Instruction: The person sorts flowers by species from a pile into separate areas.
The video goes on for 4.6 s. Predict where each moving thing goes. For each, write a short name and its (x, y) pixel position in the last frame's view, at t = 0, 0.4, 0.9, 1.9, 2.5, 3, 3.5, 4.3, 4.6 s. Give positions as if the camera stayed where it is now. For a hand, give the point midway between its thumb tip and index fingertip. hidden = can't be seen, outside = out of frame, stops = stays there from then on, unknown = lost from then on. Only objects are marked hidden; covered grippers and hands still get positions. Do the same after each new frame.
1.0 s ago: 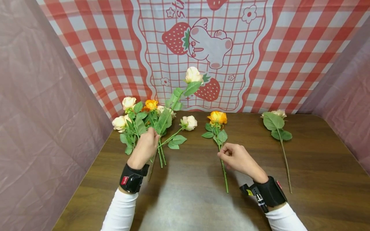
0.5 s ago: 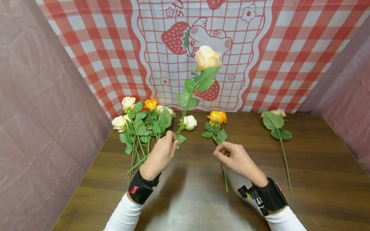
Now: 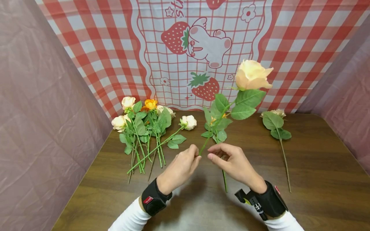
cream rosebud: (223, 114) (229, 118) (228, 121) (316, 98) (306, 127) (297, 138) (296, 138) stops
left hand: (202, 156) (206, 160) (210, 163) (205, 156) (205, 155) (204, 155) (204, 155) (203, 154) (200, 152)
right hand: (212, 154) (213, 154) (214, 154) (300, 133) (309, 160) (304, 164) unknown

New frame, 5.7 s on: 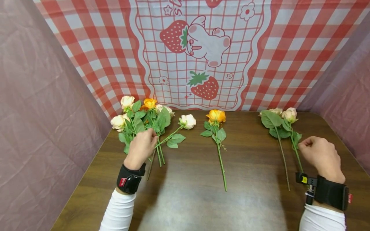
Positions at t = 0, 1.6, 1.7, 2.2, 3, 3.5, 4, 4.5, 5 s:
cream rosebud: (293, 138) (296, 138) (299, 138) (294, 126) (234, 140) (231, 143) stops
pale blush rose: (164, 141) (164, 141) (164, 141) (164, 141) (164, 141) (164, 140) (164, 138) (182, 119) (200, 127)
left hand: (160, 137) (152, 150) (152, 150) (152, 150) (153, 145) (156, 148) (155, 147) (181, 139) (208, 155)
right hand: (305, 147) (300, 161) (300, 160) (296, 151) (244, 161) (239, 159) (241, 153) (221, 154) (206, 163)

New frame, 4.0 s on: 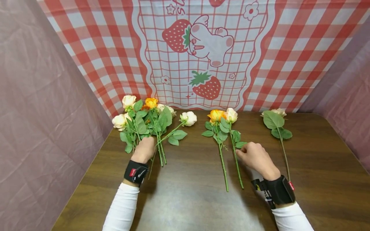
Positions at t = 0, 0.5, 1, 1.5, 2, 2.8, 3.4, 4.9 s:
pale blush rose: (165, 138) (184, 120) (202, 127) (237, 129) (240, 144) (225, 146) stops
left hand: (157, 147) (182, 139) (209, 156) (207, 154) (206, 154) (205, 155) (201, 154) (164, 150)
right hand: (243, 154) (222, 155) (208, 163) (239, 154) (247, 163) (230, 167) (230, 169) (228, 163)

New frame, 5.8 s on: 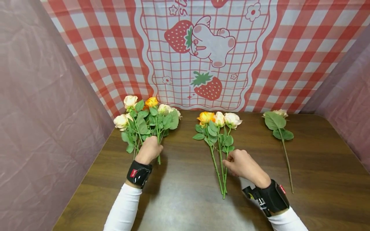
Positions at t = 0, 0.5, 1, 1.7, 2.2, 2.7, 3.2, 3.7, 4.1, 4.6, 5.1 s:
leafy cream rose: (160, 132) (158, 130) (158, 122) (179, 110) (216, 120) (220, 126) (222, 131) (226, 140) stops
left hand: (163, 148) (159, 149) (159, 148) (179, 140) (209, 159) (217, 167) (215, 166) (214, 166) (213, 164) (200, 153) (168, 148)
right hand: (229, 164) (229, 164) (229, 164) (220, 155) (215, 154) (217, 154) (223, 152) (228, 154) (228, 156) (231, 155) (229, 153)

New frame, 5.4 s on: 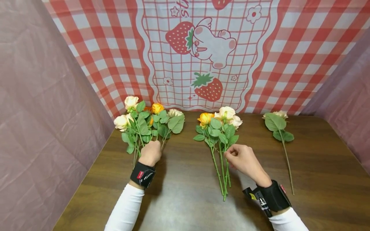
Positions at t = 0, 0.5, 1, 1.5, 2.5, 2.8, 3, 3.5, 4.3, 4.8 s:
cream sunflower: (164, 141) (165, 138) (170, 128) (178, 111) (208, 125) (217, 121) (237, 113) (279, 105) (286, 126) (284, 135)
left hand: (162, 150) (163, 150) (170, 145) (181, 139) (212, 160) (212, 158) (212, 158) (212, 159) (212, 161) (213, 162)
right hand: (229, 155) (227, 156) (224, 158) (217, 161) (209, 166) (218, 160) (232, 151) (272, 138) (291, 150) (291, 157)

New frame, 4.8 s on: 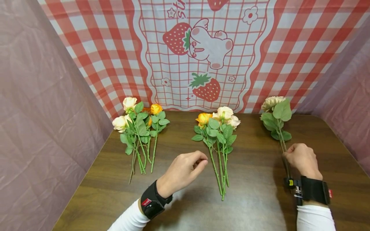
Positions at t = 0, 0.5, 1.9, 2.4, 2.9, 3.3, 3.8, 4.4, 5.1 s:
cream sunflower: (281, 134) (278, 138) (276, 142) stops
small orange rose: (156, 136) (156, 136) (156, 136) (156, 136) (156, 136) (156, 136) (157, 135) (161, 134) (169, 125)
left hand: (211, 162) (211, 162) (211, 163) (211, 163) (204, 156) (165, 141) (158, 148) (161, 151) (166, 150)
right hand: (288, 156) (286, 162) (286, 165) (287, 166) (287, 159) (283, 151) (279, 148) (275, 148) (270, 147)

